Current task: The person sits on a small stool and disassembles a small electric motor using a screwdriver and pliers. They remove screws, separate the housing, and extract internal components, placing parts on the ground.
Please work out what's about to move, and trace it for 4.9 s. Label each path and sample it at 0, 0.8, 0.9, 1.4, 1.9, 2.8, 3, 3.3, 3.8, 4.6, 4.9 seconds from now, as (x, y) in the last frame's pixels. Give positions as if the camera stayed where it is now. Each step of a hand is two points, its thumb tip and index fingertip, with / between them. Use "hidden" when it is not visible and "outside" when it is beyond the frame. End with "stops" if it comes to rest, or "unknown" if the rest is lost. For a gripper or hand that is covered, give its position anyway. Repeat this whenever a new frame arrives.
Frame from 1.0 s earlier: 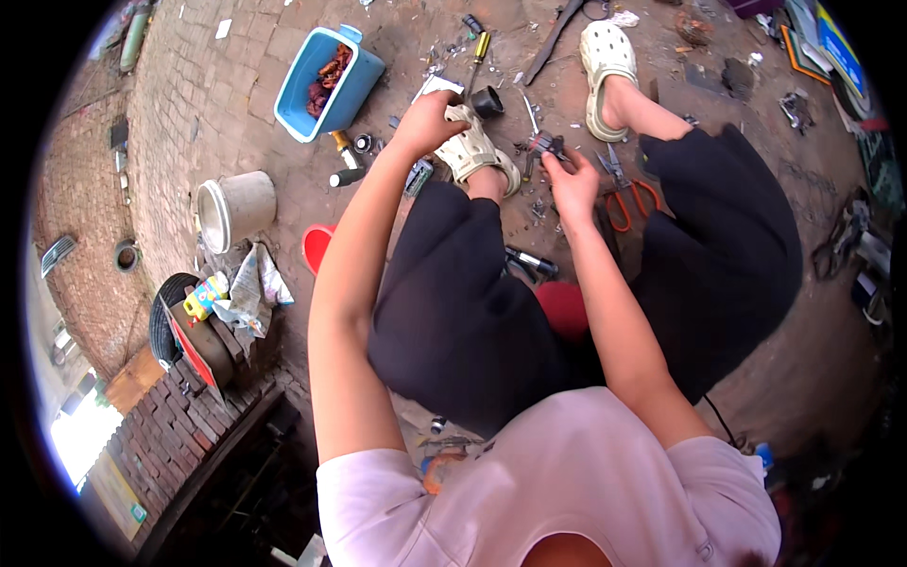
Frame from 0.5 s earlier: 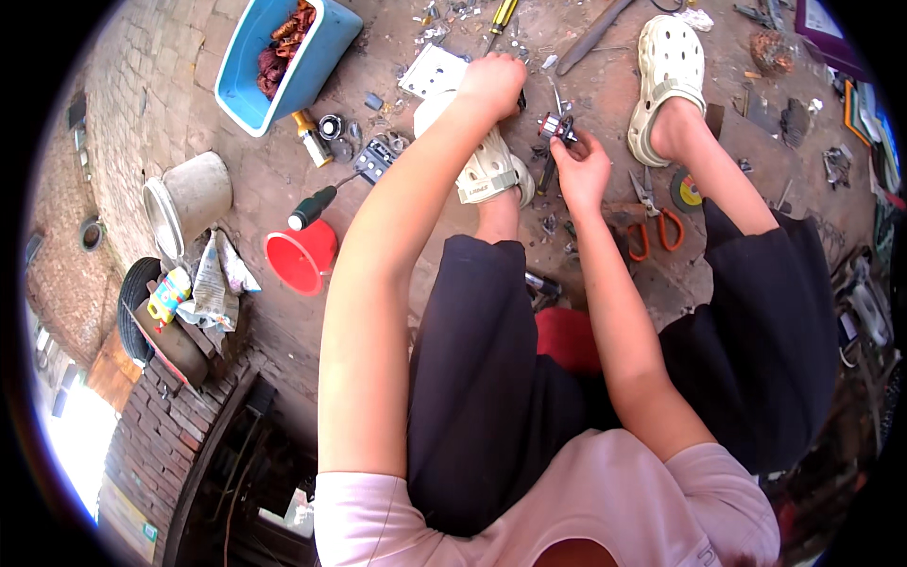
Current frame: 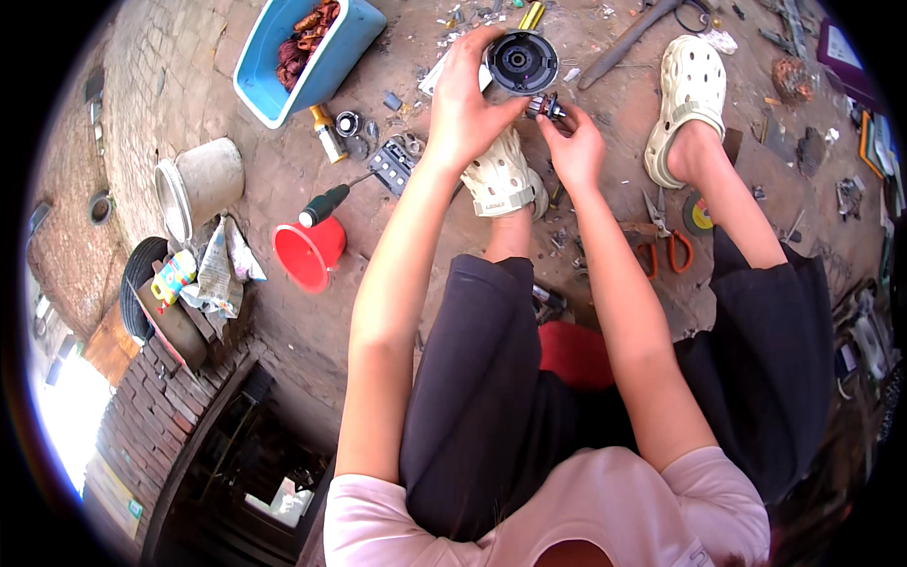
black cylindrical motor housing: (522, 62) (476, 83) (480, 84) (423, 82) (392, 81) stops
small motor rotor assembly: (547, 108) (535, 111) (536, 110) (538, 113) (534, 109) (526, 92) (525, 91) (523, 90) (537, 119) (517, 118) (517, 118)
left hand: (521, 94)/(499, 32) (505, 121)/(437, 68) (508, 120)/(440, 67) (450, 98)/(393, 81) (412, 79)/(368, 90) (442, 87)/(420, 77) (442, 86)/(422, 78) (443, 86)/(422, 77) (441, 85)/(418, 78) (445, 104)/(424, 74) (440, 105)/(423, 84)
right hand: (541, 120)/(560, 105) (532, 122)/(538, 99) (535, 123)/(540, 100) (537, 125)/(540, 102) (535, 128)/(539, 102) (541, 117)/(547, 96) (541, 108)/(551, 78) (528, 110)/(529, 68) (539, 138)/(540, 100) (599, 66)/(631, 69) (605, 53)/(637, 62)

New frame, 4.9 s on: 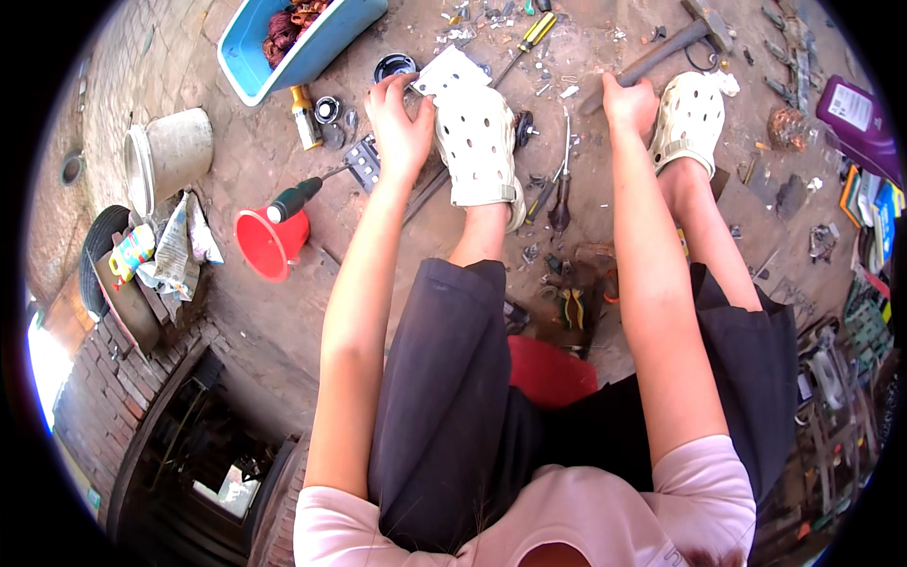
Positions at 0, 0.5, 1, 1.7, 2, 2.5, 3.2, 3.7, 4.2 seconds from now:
long-handled hammer: (659, 54) (624, 93) (611, 161) (587, 186) (592, 177) (610, 160) (532, 171) (537, 183) (554, 189)
left hand: (428, 102)/(415, 78) (606, 124)/(594, 138) (620, 265)/(597, 274) (523, 262)/(504, 252) (513, 228)/(500, 217) (508, 214)/(491, 211) (501, 203)/(486, 199) (491, 193)/(475, 194) (484, 195)/(469, 198)
right hand: (603, 73)/(633, 87) (627, 115)/(611, 129) (641, 123)/(611, 144) (623, 147)/(597, 186) (622, 139)/(592, 180) (634, 134)/(597, 170) (550, 129)/(546, 173) (549, 140)/(550, 175) (567, 154)/(557, 189)

